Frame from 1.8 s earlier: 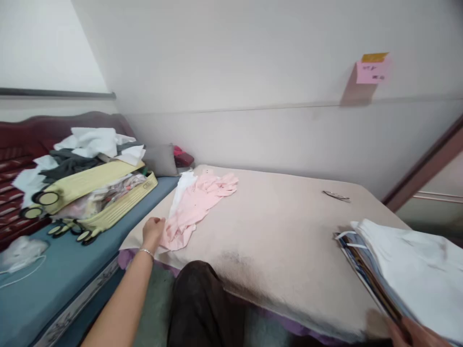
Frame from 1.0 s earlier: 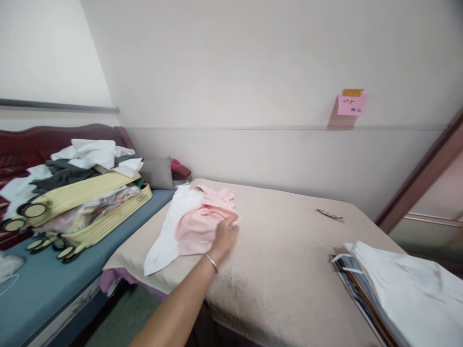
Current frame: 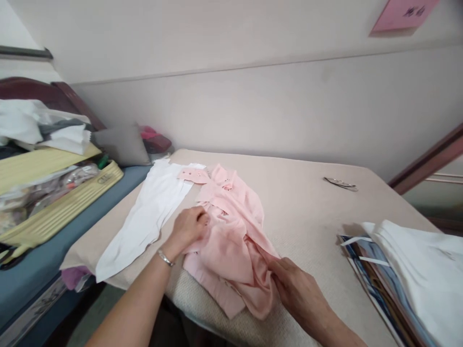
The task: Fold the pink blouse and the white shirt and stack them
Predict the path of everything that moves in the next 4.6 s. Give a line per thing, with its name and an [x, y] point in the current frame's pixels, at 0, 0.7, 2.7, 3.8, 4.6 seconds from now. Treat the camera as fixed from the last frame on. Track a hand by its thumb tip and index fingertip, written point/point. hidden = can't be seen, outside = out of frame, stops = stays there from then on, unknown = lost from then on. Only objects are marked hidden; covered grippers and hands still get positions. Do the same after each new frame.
pink blouse: [230, 236] [235, 235] [253, 224] [258, 222] [258, 227]
left hand: [209, 216]/[211, 222] [216, 214]/[220, 209] [205, 206]/[206, 201] [217, 217]/[218, 218] [212, 230]/[211, 224]
right hand: [273, 273]/[267, 275] [283, 265]/[276, 265] unknown

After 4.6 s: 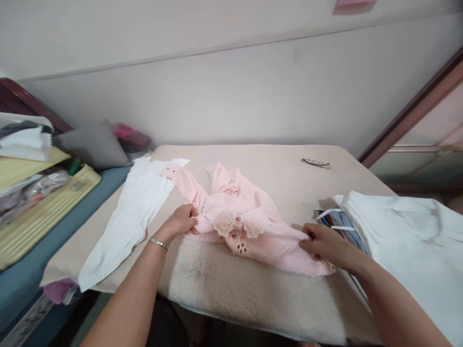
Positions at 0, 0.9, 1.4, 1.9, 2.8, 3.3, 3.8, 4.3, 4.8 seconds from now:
pink blouse: [240, 214] [240, 213] [241, 213] [239, 213] [241, 214] [239, 227] hidden [221, 193] [223, 155]
left hand: [198, 223]/[196, 217] [209, 216]/[206, 213] [208, 222]/[205, 219] [209, 219]/[203, 220] [207, 221]/[203, 227] [186, 246]/[193, 241] unknown

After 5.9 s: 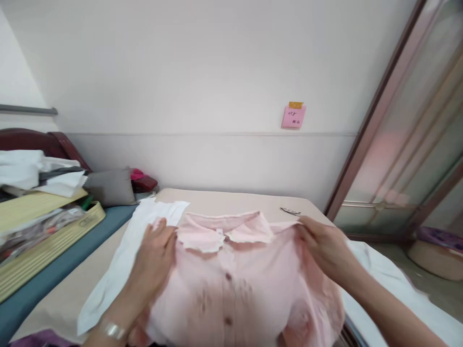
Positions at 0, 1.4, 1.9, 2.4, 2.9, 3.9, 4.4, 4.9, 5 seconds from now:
pink blouse: [235, 289] [231, 235] [232, 256] [228, 256] [228, 253] [229, 252] [227, 257] stops
left hand: [174, 237]/[182, 238] [196, 262]/[197, 267] [182, 241]/[179, 244] unknown
right hand: [299, 226]/[304, 238] [281, 267]/[278, 274] [294, 290]/[292, 294] [291, 285]/[284, 288] [291, 284]/[283, 286] [280, 315]/[274, 320] unknown

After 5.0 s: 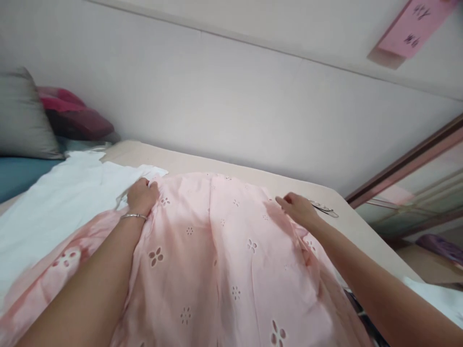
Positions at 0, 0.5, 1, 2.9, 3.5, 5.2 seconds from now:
pink blouse: [217, 275] [206, 270] [208, 264] [212, 258] [222, 257] [212, 253]
left hand: [154, 183]/[152, 188] [152, 182]/[150, 185] [153, 173]/[152, 175] [188, 175]/[185, 174] [207, 179]/[207, 175] [211, 222]/[211, 223]

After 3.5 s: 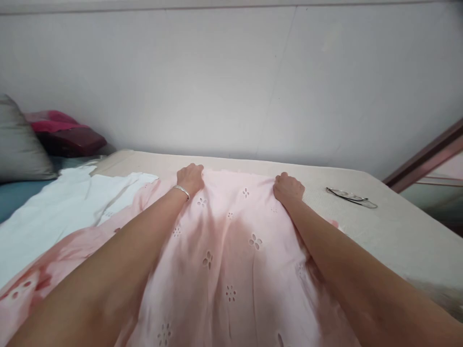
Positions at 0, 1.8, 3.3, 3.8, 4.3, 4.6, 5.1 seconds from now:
pink blouse: [224, 270] [208, 267] [220, 274] [218, 269] [200, 270] stops
left hand: [199, 180]/[200, 176] [198, 231]/[198, 232] [178, 201]/[180, 202] [171, 172]/[169, 174] [151, 189]/[149, 189] [140, 185]/[140, 182] [148, 184]/[152, 179]
right hand: [280, 179]/[280, 181] [235, 168]/[234, 169] [277, 177]/[275, 180] [254, 181]/[254, 176] [231, 177]/[235, 178] stops

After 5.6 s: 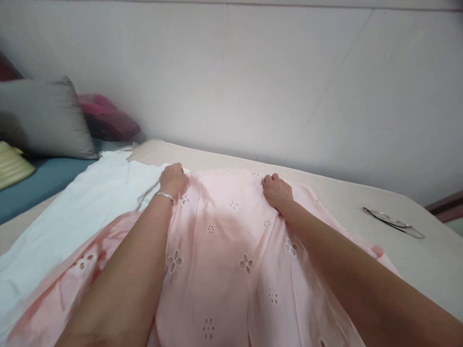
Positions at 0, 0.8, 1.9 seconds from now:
pink blouse: [228, 270] [223, 271] [238, 315]
left hand: [182, 176]/[183, 175] [172, 176]/[173, 174] unknown
right hand: [264, 180]/[266, 182] [247, 178]/[243, 177] [269, 223]/[269, 207]

